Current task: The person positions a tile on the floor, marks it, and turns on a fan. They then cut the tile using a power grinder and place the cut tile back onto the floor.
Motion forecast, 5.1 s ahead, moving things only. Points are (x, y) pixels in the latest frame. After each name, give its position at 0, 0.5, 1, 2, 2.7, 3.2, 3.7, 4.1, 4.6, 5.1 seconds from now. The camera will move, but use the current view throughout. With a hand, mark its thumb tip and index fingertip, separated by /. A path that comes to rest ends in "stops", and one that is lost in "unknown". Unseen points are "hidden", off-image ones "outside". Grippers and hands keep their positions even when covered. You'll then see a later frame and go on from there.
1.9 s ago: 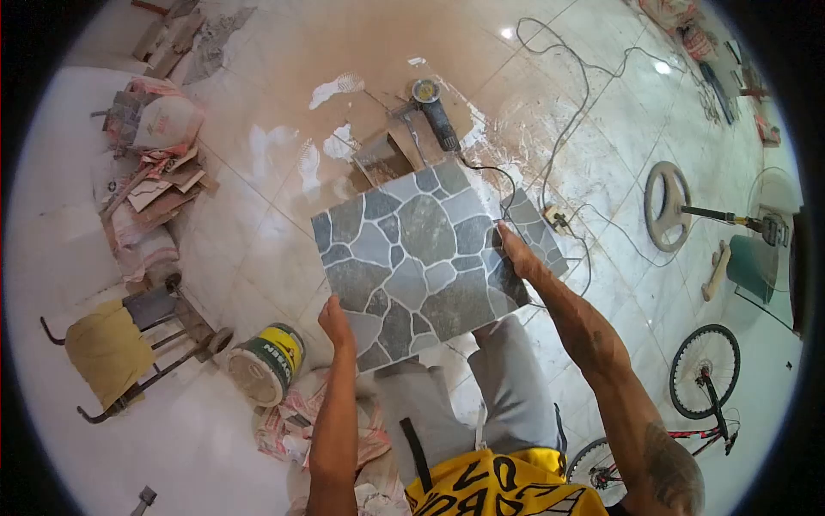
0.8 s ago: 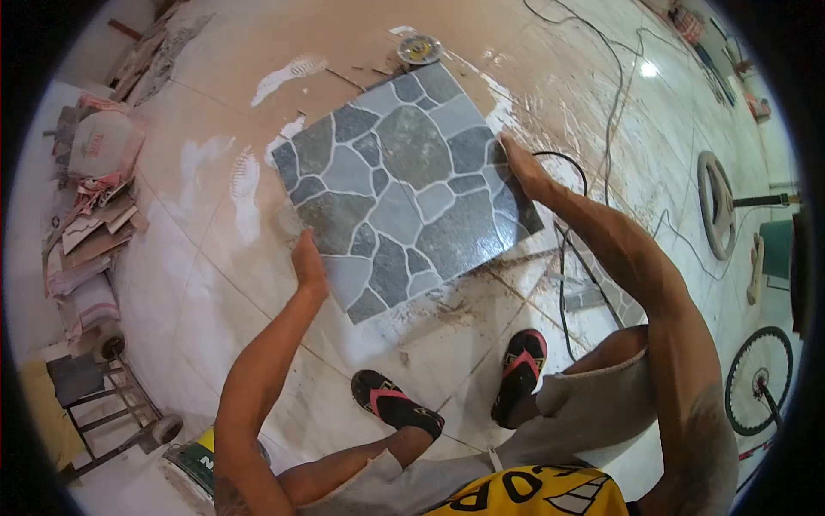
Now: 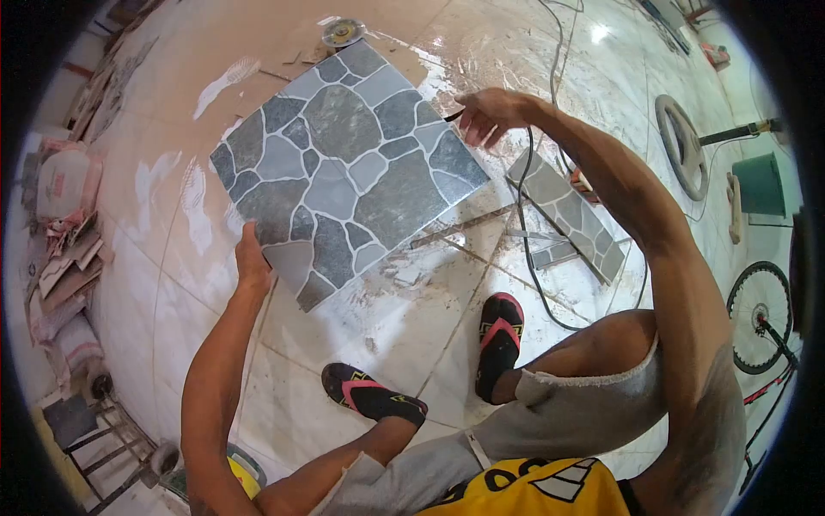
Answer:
corded angle grinder: (343, 35) (343, 35) (343, 35) (343, 35) (343, 35) (343, 35) (343, 35) (343, 35) (398, 65) (333, 39)
left hand: (250, 217)/(267, 219) (251, 223)/(267, 230) (250, 221)/(267, 233) (234, 143)/(217, 139) (243, 137)/(226, 134) (239, 146)/(217, 137) (239, 183)/(236, 194) (244, 196)/(251, 204) (245, 192)/(259, 196) (242, 198)/(256, 201)
right hand: (457, 97)/(467, 130) (493, 184)/(492, 198) (475, 253)/(471, 259) (430, 233)/(423, 238) (428, 230)/(424, 240) (437, 249)/(429, 257) (452, 69)/(450, 76) (458, 105)/(467, 110) (464, 76)/(475, 76) (424, 95)/(422, 107)

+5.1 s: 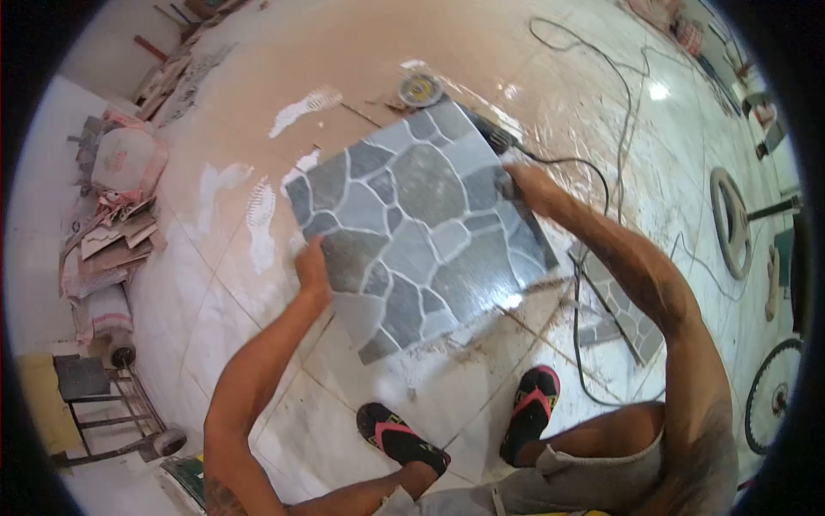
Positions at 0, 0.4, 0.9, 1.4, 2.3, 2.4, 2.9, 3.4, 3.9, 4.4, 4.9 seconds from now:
gray stone-pattern square tile: (415, 232) (466, 268) (434, 223) (433, 221) (428, 215) stops
left hand: (316, 236)/(328, 241) (380, 288)/(383, 296) (349, 244)/(353, 255) (349, 240)/(353, 248) (347, 244)/(352, 250) stops
right hand: (505, 167)/(500, 176) (565, 203)/(557, 219) (519, 146)/(519, 147) (507, 147)/(518, 166) (504, 151)/(511, 167) (510, 148)/(517, 166) (515, 155)/(531, 154) (538, 143)/(548, 152) (541, 146)/(551, 163) (524, 143)/(541, 163) (520, 158)/(531, 159)

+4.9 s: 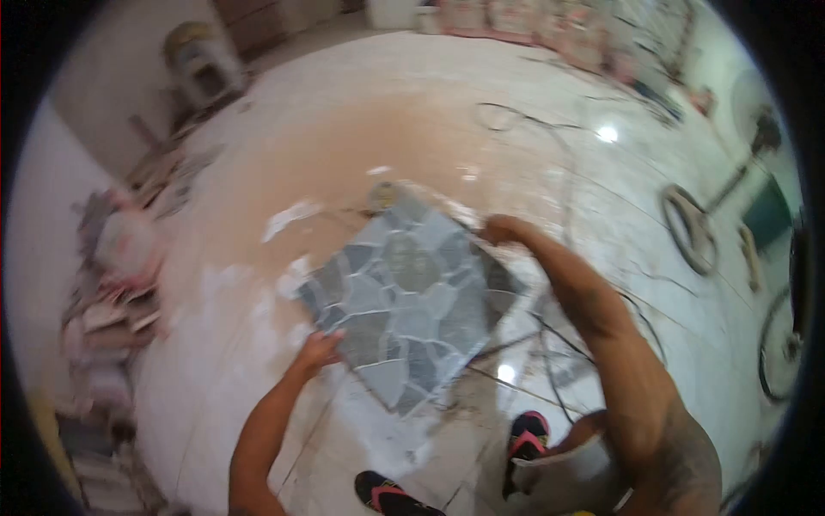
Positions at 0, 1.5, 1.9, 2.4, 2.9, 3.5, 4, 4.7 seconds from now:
pedestal fan with round base: (737, 177) (737, 177) (737, 177) (737, 177) (737, 177) (737, 177) (737, 177) (702, 193)
left hand: (341, 333)/(341, 337) (339, 332)/(339, 339) (337, 332)/(337, 340) (340, 332)/(337, 338) (350, 331)/(350, 312) (390, 360)/(379, 313) (416, 359)/(381, 314) (423, 354)/(396, 302)
right hand: (475, 240)/(485, 239) (463, 243)/(479, 248) (461, 244)/(476, 244) (461, 244)/(476, 245) (458, 244)/(476, 244) (484, 194)/(497, 194) (644, 214)/(648, 220) (661, 220)/(667, 223)

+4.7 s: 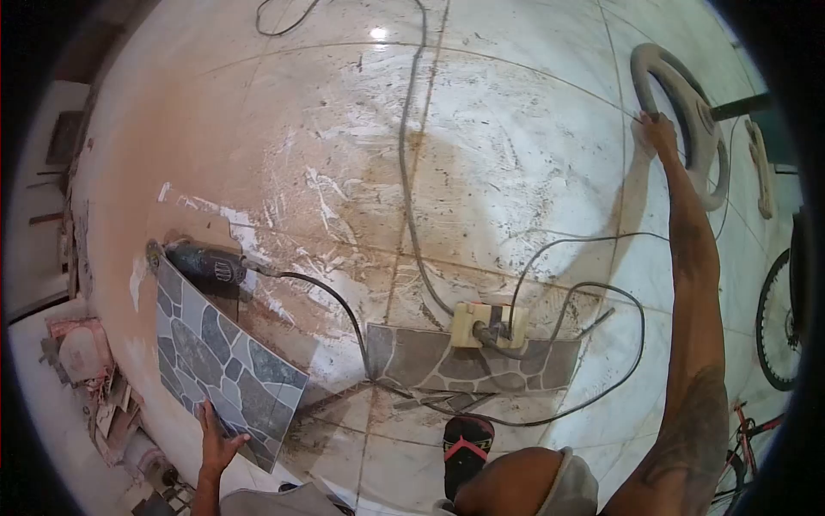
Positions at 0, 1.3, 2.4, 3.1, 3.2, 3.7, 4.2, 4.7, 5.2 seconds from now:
right hand: (640, 111)/(650, 115) (559, 162)/(578, 148) outside outside outside outside unknown

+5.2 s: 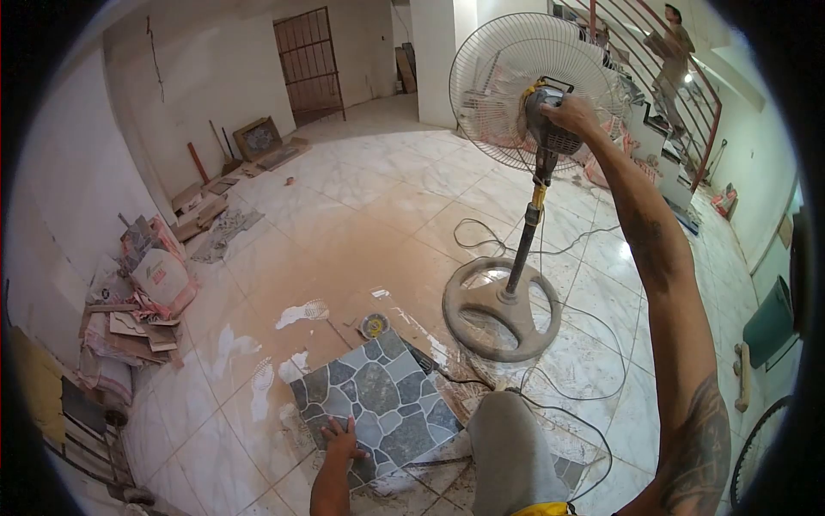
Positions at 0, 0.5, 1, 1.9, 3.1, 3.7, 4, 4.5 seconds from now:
right hand: (541, 107)/(564, 111) (550, 111)/(567, 107) (558, 111)/(571, 110) (577, 104)/(586, 105) (581, 105)/(579, 102) (588, 91)/(593, 92) (593, 187)/(595, 193) (580, 102)/(589, 100)

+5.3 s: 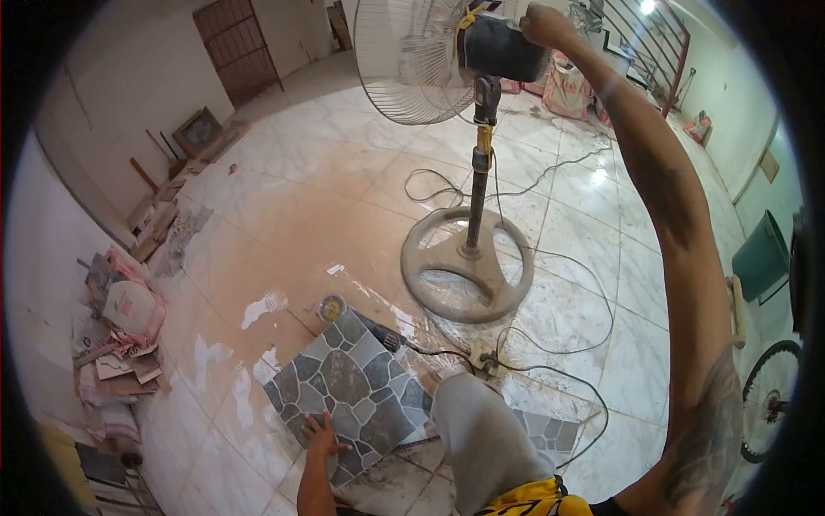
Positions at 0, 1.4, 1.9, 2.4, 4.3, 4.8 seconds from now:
pedestal fan with round base: (483, 148) (420, 165) (412, 168) (410, 217) hidden hidden
right hand: (522, 20)/(535, 23) (408, 190)/(424, 192) (402, 192)/(417, 193) (396, 328)/(395, 319) unknown

